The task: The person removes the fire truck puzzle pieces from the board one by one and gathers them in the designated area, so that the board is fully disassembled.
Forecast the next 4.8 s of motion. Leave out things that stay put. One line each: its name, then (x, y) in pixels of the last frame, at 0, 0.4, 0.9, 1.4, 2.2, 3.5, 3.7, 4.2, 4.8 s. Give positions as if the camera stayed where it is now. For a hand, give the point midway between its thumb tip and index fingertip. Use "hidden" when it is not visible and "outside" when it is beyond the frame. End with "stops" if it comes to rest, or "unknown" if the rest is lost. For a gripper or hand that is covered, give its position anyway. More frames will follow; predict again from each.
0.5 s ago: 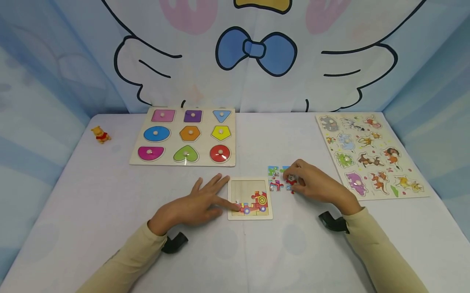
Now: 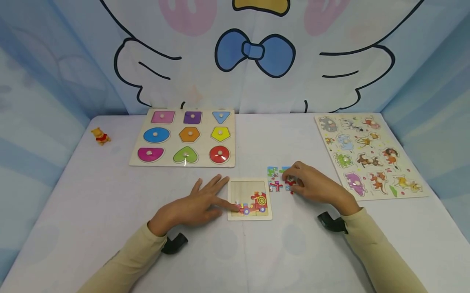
right hand: (287, 184) (288, 182) (286, 180) (262, 187) (259, 198) stops

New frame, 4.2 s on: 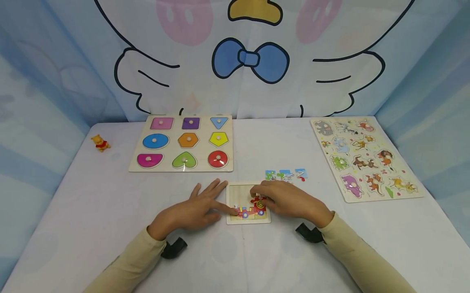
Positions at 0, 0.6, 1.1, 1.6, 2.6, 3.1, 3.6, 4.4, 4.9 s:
red jigsaw piece with yellow hose reel: (259, 202) (259, 201) (259, 200) (285, 177) (303, 187) stops
right hand: (257, 200) (257, 199) (257, 199) (284, 180) (300, 188) (301, 187) (300, 187) (300, 186) (250, 199)

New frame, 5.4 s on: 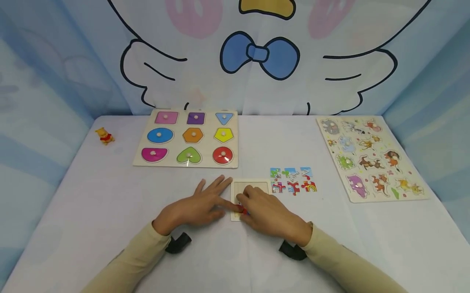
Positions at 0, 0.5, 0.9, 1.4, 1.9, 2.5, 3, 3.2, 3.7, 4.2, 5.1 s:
red and white truck-front corner jigsaw piece: (240, 210) (241, 209) (241, 208) (241, 208) (240, 208) (240, 208) (257, 192) (280, 183) (282, 199) (279, 199) (278, 200)
right hand: (241, 211) (241, 210) (241, 208) (241, 206) (239, 207) (239, 209) (255, 194) (278, 186) (280, 200) stops

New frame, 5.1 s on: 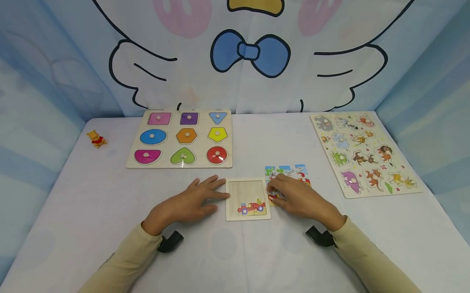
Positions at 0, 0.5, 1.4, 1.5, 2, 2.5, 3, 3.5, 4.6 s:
red edge jigsaw piece with wheel: (245, 209) (245, 209) (245, 209) (245, 210) (245, 209) (245, 210) (246, 210) (244, 208) (289, 198)
right hand: (272, 197) (272, 197) (244, 208) (245, 208) (246, 209) (245, 209) (245, 208) (244, 207) (288, 198)

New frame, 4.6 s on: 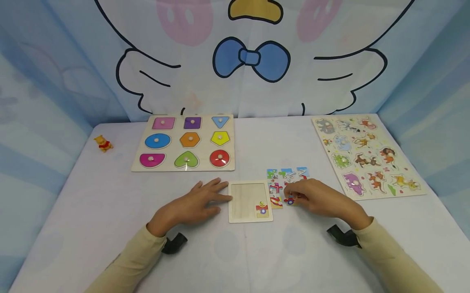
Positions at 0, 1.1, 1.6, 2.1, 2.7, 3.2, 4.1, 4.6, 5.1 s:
right hand: (290, 200) (289, 201) (289, 200) (289, 200) (289, 201) (290, 192) (261, 209) stops

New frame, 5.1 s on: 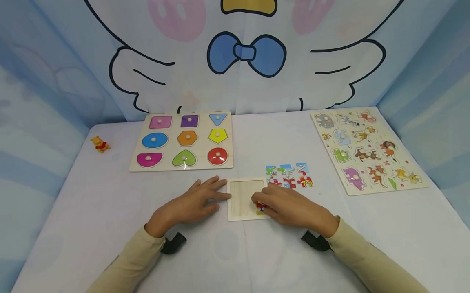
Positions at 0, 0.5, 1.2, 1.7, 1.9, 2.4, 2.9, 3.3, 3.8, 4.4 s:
corner jigsaw piece with wheel: (261, 208) (261, 207) (273, 194) (315, 192) (314, 199) (311, 196) stops
right hand: (260, 207) (259, 209) (270, 196) (309, 196) (312, 200) (307, 196) (304, 192) stops

